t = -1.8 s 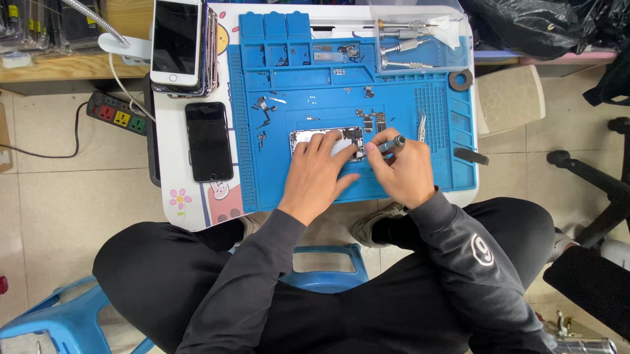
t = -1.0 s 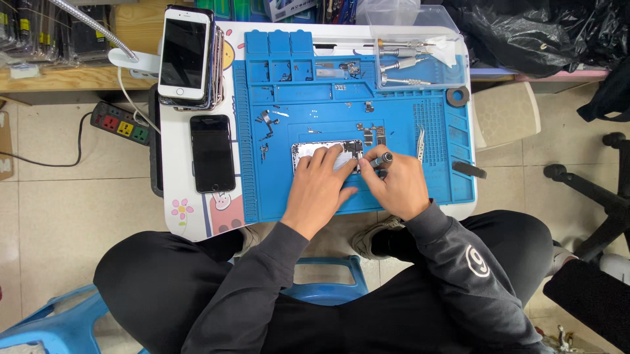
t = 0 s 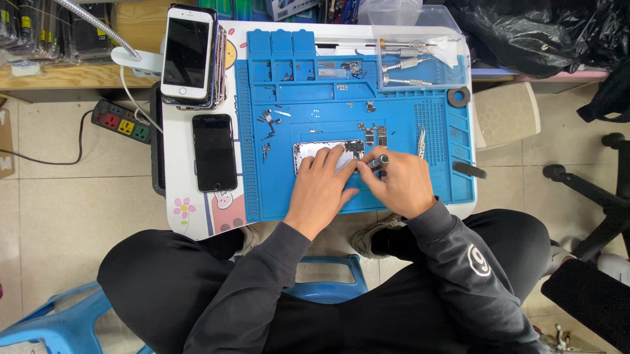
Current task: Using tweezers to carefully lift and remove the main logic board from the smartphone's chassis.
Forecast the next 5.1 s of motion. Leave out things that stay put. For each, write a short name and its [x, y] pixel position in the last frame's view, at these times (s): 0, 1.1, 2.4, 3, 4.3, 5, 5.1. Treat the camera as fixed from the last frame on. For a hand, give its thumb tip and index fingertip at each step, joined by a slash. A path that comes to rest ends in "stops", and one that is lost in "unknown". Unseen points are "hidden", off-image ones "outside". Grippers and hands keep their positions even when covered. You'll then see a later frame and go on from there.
left hand: [354, 190]/[353, 165] [354, 188]/[355, 164] [353, 194]/[355, 164] [360, 205]/[354, 167] [361, 201]/[354, 166] stops

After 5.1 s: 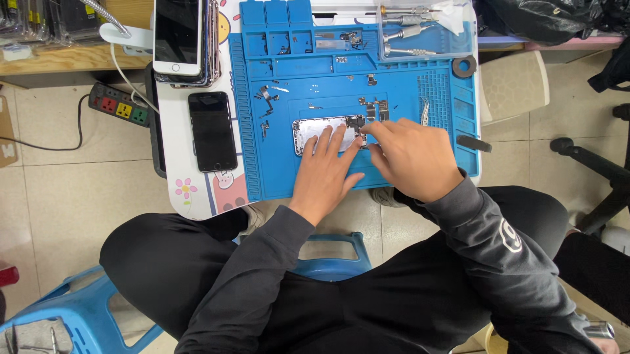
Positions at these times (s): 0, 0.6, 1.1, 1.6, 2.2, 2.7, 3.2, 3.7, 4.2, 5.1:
blue precision screwdriver: hidden [388, 129] [384, 130] [390, 128] [396, 126] [399, 118] [395, 122] [390, 122] [387, 123] [412, 110]
left hand: [362, 175]/[359, 141] [361, 176]/[358, 141] [360, 177]/[357, 141] [365, 174]/[359, 141] [362, 172]/[359, 139] [309, 159]/[304, 161] [321, 158]/[314, 164] [313, 159]/[313, 169] [311, 160]/[313, 170] [335, 123]/[347, 131]
right hand: [373, 143]/[373, 136] [379, 126]/[377, 116] [374, 125]/[372, 114] [366, 132]/[363, 125] [379, 125]/[385, 119] [385, 111]/[374, 117] [385, 113]/[373, 120] [378, 116]/[372, 120] [376, 117]/[371, 121] [398, 107]/[390, 104]

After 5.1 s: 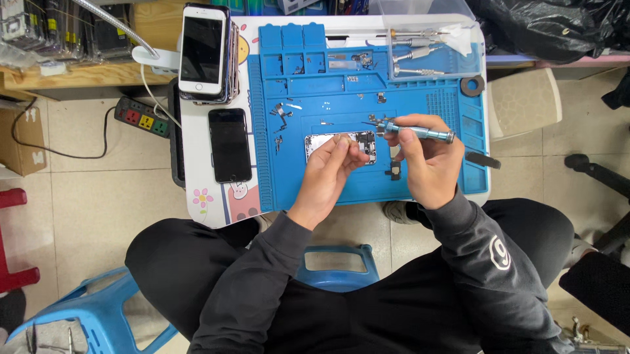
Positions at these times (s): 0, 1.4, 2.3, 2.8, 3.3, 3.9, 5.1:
blue precision screwdriver: [415, 131] [416, 141] [400, 144] [397, 143] [394, 144] [391, 144] hidden
left hand: [343, 141]/[355, 148] [343, 144]/[355, 141] [371, 181]/[366, 157] [370, 179]/[367, 156] [371, 181]/[366, 156] [370, 181]/[366, 157] [377, 188]/[365, 155]
right hand: [403, 128]/[395, 125] [395, 137]/[394, 139] [384, 143]/[382, 144] [381, 145]/[380, 146] [379, 145]/[377, 145] [376, 146]/[376, 145] [375, 134]/[366, 131]

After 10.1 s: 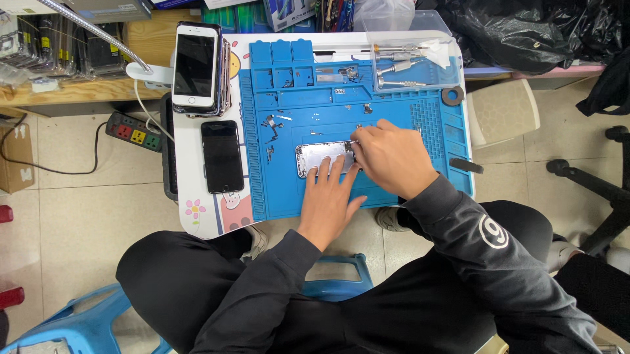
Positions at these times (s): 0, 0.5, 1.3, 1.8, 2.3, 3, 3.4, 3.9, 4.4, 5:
blue precision screwdriver: hidden hidden hidden hidden hidden [443, 120] [463, 119] [455, 119] [454, 120] [454, 128]
left hand: [365, 197]/[356, 167] [366, 197]/[352, 167] [366, 198]/[352, 166] [367, 199]/[352, 167] [367, 199]/[356, 166] [368, 190]/[356, 163] [369, 179]/[350, 150] [360, 174]/[346, 150] stops
right hand: [358, 144]/[360, 143] [359, 147]/[361, 144] [357, 149]/[358, 150] [357, 149]/[359, 150] [361, 151]/[364, 151] [438, 119]/[440, 99] [464, 128]/[467, 115] [455, 132]/[461, 116] [455, 129]/[463, 116] [392, 183]/[388, 168]

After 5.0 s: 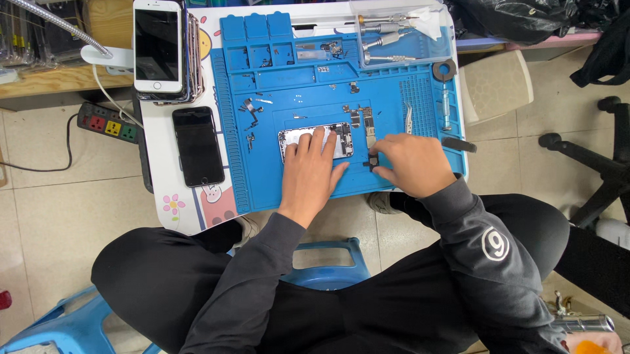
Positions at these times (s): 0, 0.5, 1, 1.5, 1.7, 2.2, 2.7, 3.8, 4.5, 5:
small black phone speaker module: [373, 160] [373, 161] [372, 161] [375, 163] [375, 167] [371, 157] [359, 122] [341, 132] stops
left hand: [346, 161]/[332, 137] [344, 159]/[332, 137] [344, 157]/[332, 136] [329, 144]/[335, 133] [332, 139]/[333, 133] [331, 138]/[329, 137] [332, 143]/[332, 143] [338, 159]/[334, 143] stops
right hand: [381, 168]/[377, 152] [380, 168]/[378, 151] [381, 168]/[378, 150] [381, 170]/[380, 153] [382, 170]/[383, 162] [378, 160]/[375, 155] [368, 123]/[361, 118] [355, 127]/[348, 126] stops

